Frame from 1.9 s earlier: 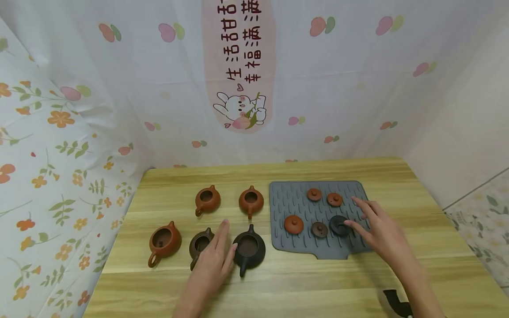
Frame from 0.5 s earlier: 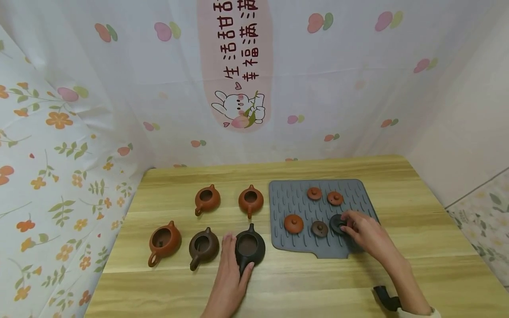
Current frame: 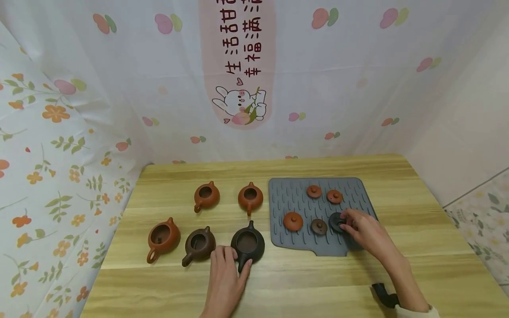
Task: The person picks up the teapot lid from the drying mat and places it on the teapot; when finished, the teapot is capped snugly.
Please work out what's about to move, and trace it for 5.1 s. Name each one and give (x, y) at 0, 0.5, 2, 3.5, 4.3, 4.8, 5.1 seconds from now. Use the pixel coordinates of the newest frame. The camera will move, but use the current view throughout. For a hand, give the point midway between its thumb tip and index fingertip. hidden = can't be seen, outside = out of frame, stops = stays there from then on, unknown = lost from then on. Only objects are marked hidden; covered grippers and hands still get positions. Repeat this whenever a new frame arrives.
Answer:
black teapot lid: (338, 223) (338, 223) (324, 216) (300, 218) (286, 223) (281, 225) (276, 226)
right hand: (343, 225) (345, 224) (333, 217) (307, 219) (293, 224) (290, 226) (284, 227)

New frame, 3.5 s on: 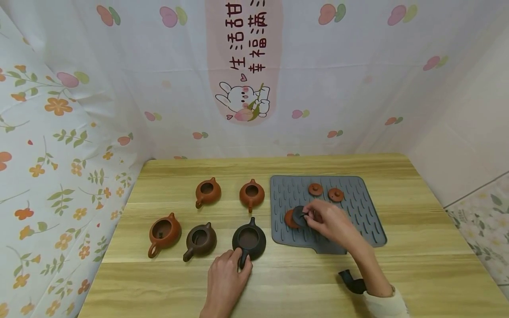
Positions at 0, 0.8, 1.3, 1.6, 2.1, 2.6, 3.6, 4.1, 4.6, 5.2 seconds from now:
black teapot lid: (301, 216) (287, 221) (283, 223) (278, 224) (265, 227) (252, 236) stops
left hand: (246, 261) (246, 261) (247, 261) (246, 261) (247, 263) (247, 262) (247, 263) (243, 260) (185, 245) (194, 257)
right hand: (308, 217) (295, 222) (291, 224) (286, 224) (272, 227) (258, 236) (252, 238) (251, 237) (303, 219) (325, 223)

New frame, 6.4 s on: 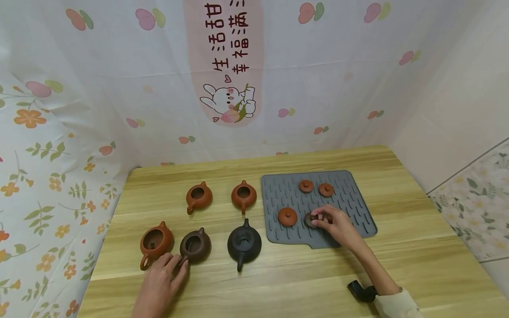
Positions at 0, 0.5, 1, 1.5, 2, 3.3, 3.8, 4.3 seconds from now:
dark brown teapot lid: (312, 220) (301, 217) (295, 218) (286, 219) (276, 222) (254, 228) (239, 230) (220, 236)
right hand: (316, 220) (304, 219) (298, 220) (289, 220) (278, 223) (257, 229) (241, 232) (222, 236)

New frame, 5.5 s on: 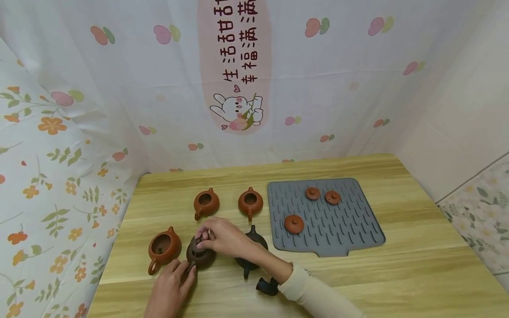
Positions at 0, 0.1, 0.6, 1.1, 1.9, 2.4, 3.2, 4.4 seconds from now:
left hand: (196, 268) (197, 268) (197, 269) (195, 272) (196, 268) (171, 259) (157, 263) (156, 265)
right hand: (199, 244) (198, 244) (196, 245) (195, 247) (199, 251) (220, 229) (294, 222) (292, 220)

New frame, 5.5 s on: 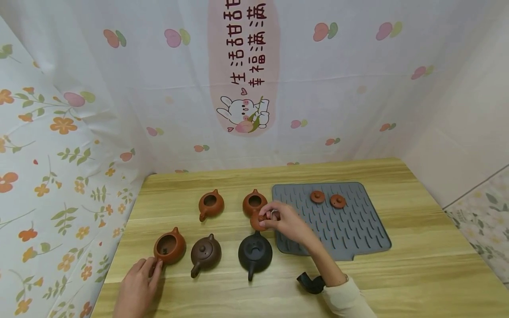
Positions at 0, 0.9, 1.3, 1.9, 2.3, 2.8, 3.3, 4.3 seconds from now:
large red clay teapot lid: (259, 221) (230, 225) (217, 227) (205, 229) (195, 231) (183, 239) (172, 241) (168, 245)
right hand: (263, 222) (232, 226) (220, 228) (207, 230) (196, 232) (185, 238) (173, 240) (168, 245)

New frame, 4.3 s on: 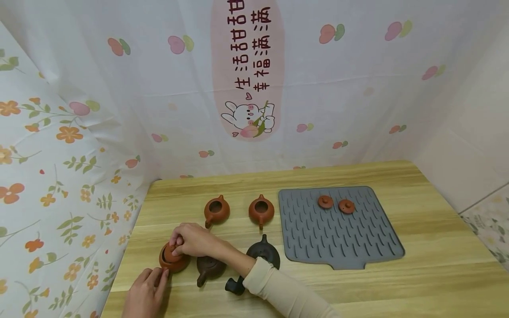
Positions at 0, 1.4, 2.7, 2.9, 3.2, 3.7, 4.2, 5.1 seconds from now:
small red clay teapot lid: (347, 207) (347, 207) (347, 206) (347, 206) (346, 207) (346, 207) (346, 207) (331, 203)
left hand: (167, 276) (167, 273) (260, 220) (262, 221) (264, 226) (256, 226) stops
right hand: (174, 252) (170, 253) (346, 204) (346, 204) (347, 205) (350, 207) (352, 207) (336, 203)

